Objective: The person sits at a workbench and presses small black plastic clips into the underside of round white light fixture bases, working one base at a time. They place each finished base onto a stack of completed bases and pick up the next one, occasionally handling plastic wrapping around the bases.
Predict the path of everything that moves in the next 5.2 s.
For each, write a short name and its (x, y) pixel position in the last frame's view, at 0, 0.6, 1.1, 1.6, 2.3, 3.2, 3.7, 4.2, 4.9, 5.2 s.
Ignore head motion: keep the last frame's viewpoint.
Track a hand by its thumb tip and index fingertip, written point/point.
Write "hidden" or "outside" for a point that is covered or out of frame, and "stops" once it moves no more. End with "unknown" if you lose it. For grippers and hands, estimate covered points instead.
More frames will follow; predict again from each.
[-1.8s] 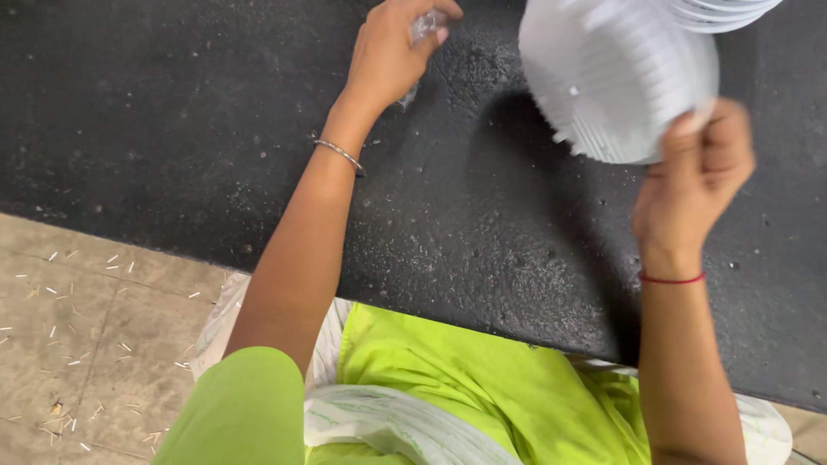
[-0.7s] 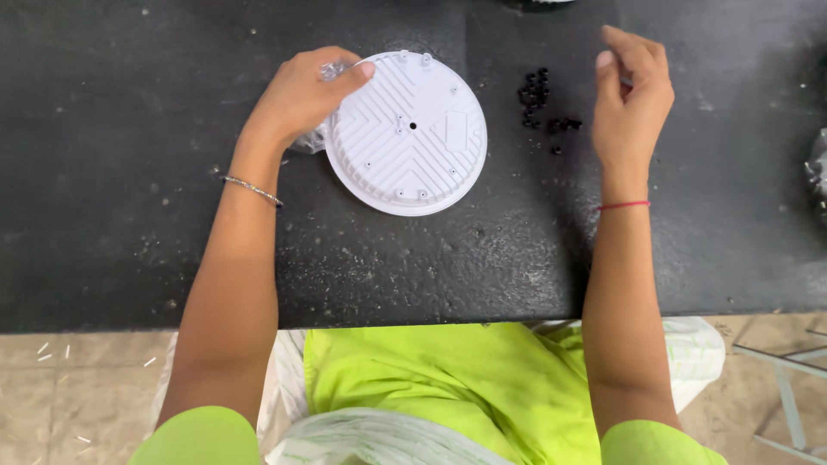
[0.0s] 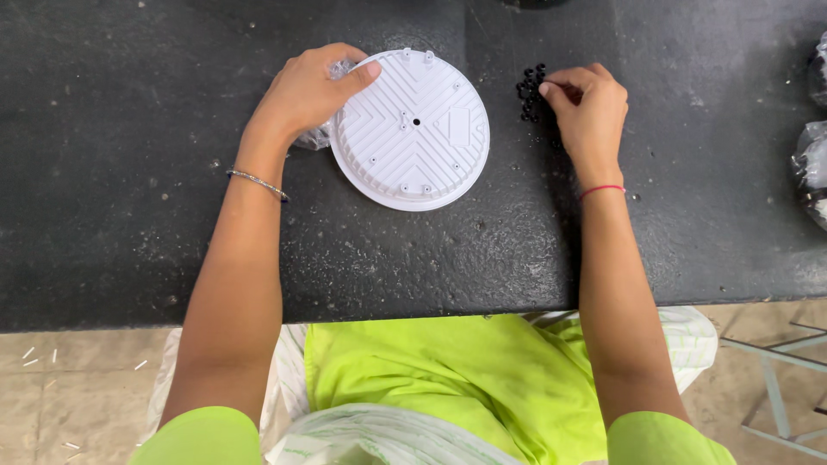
round white light fixture base: (410, 129) (409, 131) (409, 132) (414, 129) (419, 125) (419, 125) (416, 124) (414, 121) outside hidden
crumpled clear plastic wrap: (320, 112) (320, 114) (320, 115) (325, 129) (336, 129) (333, 130) (333, 131) (327, 127) (162, 16) (106, 12)
small black plastic clip: hidden hidden (568, 91) (527, 73) (421, 113) (419, 115) (421, 116) (424, 117) hidden hidden
left hand: (375, 70)/(362, 66) (376, 74)/(361, 66) (376, 75)/(360, 66) (379, 71)/(364, 62) (387, 67)/(369, 54) (388, 69)/(370, 59) (387, 68)/(372, 57) (389, 65)/(374, 41) outside outside
right hand: (547, 87)/(554, 79) (592, 78)/(590, 70) (581, 92)/(587, 77) (528, 84)/(535, 64) (431, 125)/(424, 104) (443, 127)/(424, 109) (461, 127)/(425, 118) (497, 115)/(492, 71) outside unknown

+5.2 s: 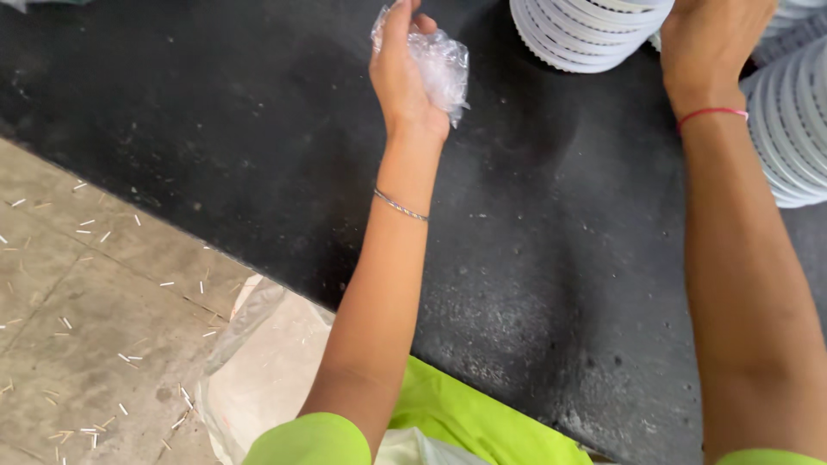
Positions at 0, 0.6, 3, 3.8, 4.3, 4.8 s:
crumpled clear plastic wrap: (433, 67) (451, 72) hidden hidden hidden hidden
left hand: (401, 6)/(411, 5) (439, 13)/(435, 17) (350, 338)/(334, 313) (360, 183)/(365, 161) outside outside

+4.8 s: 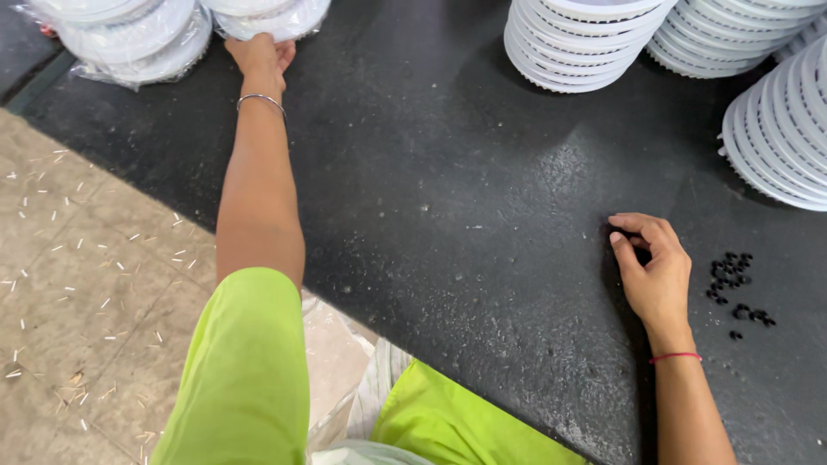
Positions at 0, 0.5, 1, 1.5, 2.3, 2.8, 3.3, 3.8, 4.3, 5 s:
pair of wrapped white bases: (267, 10) (282, 30) (339, 38) (351, 38) stops
round white light fixture base: (103, 5) hidden hidden hidden hidden hidden (123, 46) (175, 78) (256, 80) (311, 115)
wrapped round white base: (123, 28) (123, 28) (123, 28) hidden hidden hidden (139, 60) (199, 141) (265, 142) (306, 182)
clear plastic bag: hidden hidden hidden hidden hidden hidden hidden (172, 77) (252, 78) (305, 113)
left hand: (272, 24)/(236, 3) (274, 48)/(260, 28) (312, 69)/(310, 55) (123, 8)/(144, 65) unknown
right hand: (618, 234)/(617, 218) (620, 238)/(616, 225) (620, 237)/(614, 230) (621, 238)/(616, 230) (618, 234)/(615, 228) (619, 234)/(614, 228) (620, 237)/(615, 230) (620, 245)/(614, 236) (618, 251)/(612, 239) (622, 255)/(616, 241)

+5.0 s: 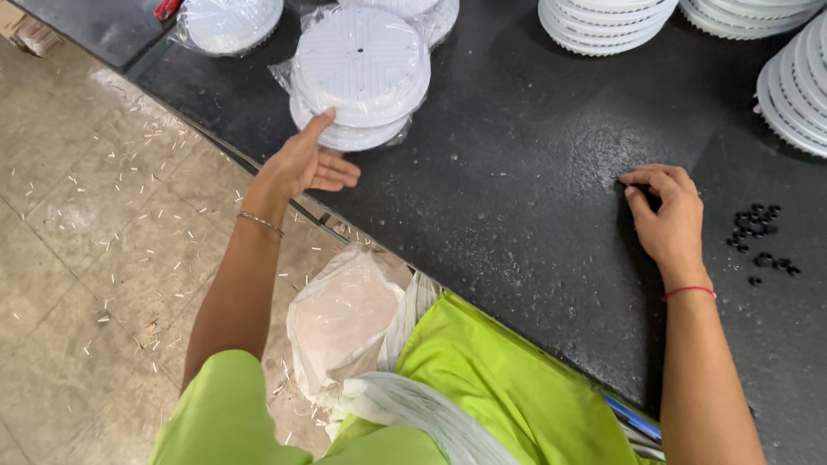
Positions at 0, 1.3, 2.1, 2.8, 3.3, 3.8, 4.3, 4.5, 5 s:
round white light fixture base: (360, 62) (385, 71) (644, 125) (659, 145) (583, 153) (577, 155) (581, 184) (579, 185) (585, 180)
wrapped round white base: (353, 124) (335, 94) stops
clear plastic bag: (355, 62) (391, 69) (649, 123) (660, 142) (585, 149) (579, 151) (580, 180) stops
left hand: (326, 112)/(339, 146) (374, 32)/(342, 7) (763, 25)/outside (669, 175)/(705, 125) (596, 107)/(602, 78) (563, 103)/(554, 87) (597, 125)/(594, 97) (623, 155)/(628, 120) (625, 229)/(668, 179)
right hand: (631, 189)/(626, 176) (629, 195)/(627, 182) (620, 180)/(767, 116) (688, 171)/(730, 121) (653, 171)/(649, 150) (657, 178)/(660, 161) (653, 178)/(655, 163) (654, 175)/(658, 170) (677, 166)/(679, 165)

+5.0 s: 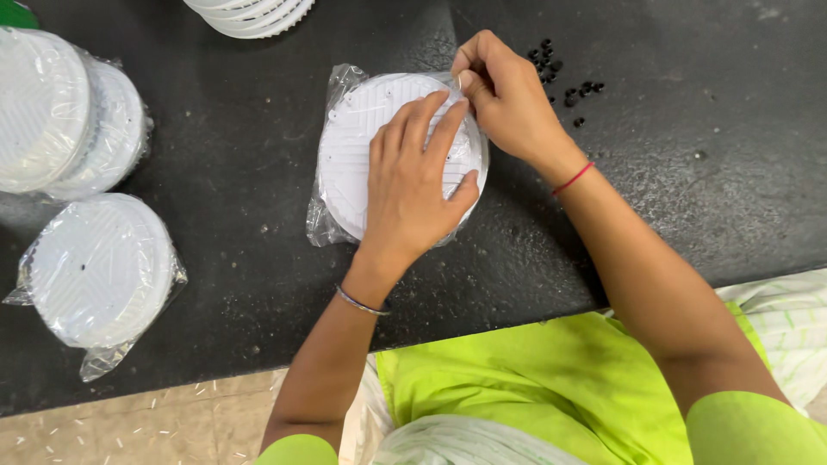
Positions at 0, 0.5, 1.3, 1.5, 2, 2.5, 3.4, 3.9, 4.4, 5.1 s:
round white light fixture base: (402, 158) (377, 171) (370, 162) (366, 153) (369, 152) (376, 133) (377, 128) (405, 130) (378, 140) (348, 185)
clear plastic bag: (394, 158) (364, 169) (355, 164) (349, 157) (353, 155) (367, 134) (377, 126) (406, 128) (385, 136) (367, 177)
left hand: (471, 175)/(462, 108) (439, 150)/(426, 134) (393, 119)/(385, 118) (343, 92)/(345, 99) (354, 91)/(355, 97) (441, 132)/(416, 118) (397, 111)/(385, 122) (449, 133)/(434, 139) (423, 118)/(405, 109) (342, 95)/(339, 99)
right hand: (465, 75)/(465, 72) (436, 101)/(435, 100) (456, 69)/(464, 50) (444, 86)/(446, 68) (427, 105)/(435, 96) (466, 59)/(458, 63) (464, 165)/(472, 146) (497, 157)/(504, 131) (473, 193)/(454, 113) (463, 200)/(455, 89)

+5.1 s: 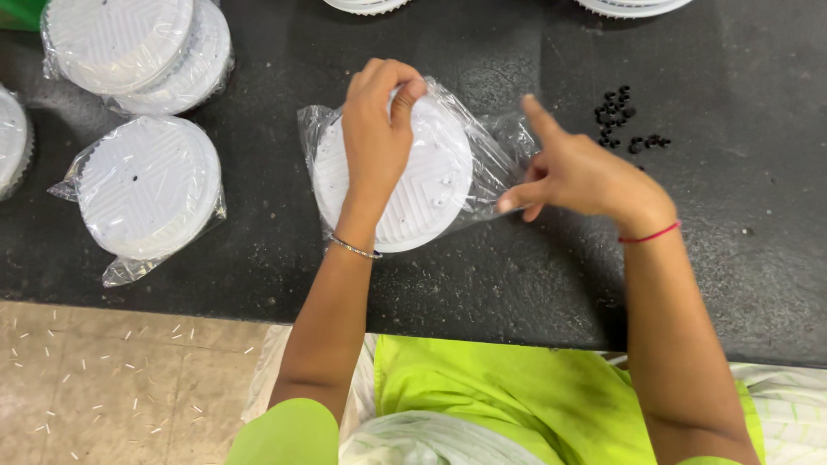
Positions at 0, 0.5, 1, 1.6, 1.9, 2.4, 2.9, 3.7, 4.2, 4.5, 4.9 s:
round white light fixture base: (393, 171) (400, 170) (400, 170) (477, 127) (479, 115) (502, 102) (502, 102) (492, 104) (486, 107) (480, 112) (488, 140)
clear plastic bag: (420, 165) (433, 163) (421, 162) (373, 143) (377, 148) (365, 174) (343, 213) hidden hidden hidden hidden
left hand: (422, 83)/(417, 86) (347, 65)/(317, 45) (322, 112)/(323, 133) (271, 66)/(296, 78) (253, 55)/(281, 76) (413, 160)/(383, 102) (330, 213)/(330, 191) (357, 346)/(339, 344) (347, 341)/(335, 324) (337, 375)/(329, 370) (389, 236)/(401, 224)
right hand: (503, 211)/(523, 107) (515, 127)/(509, 124) (501, 128)/(498, 105) (556, 100)/(547, 93) (563, 94)/(554, 90) (588, 87)/(577, 83) (587, 89)/(577, 87) (579, 91)/(569, 88) (568, 103)/(565, 92) (555, 125)/(559, 88) (575, 154)/(575, 115)

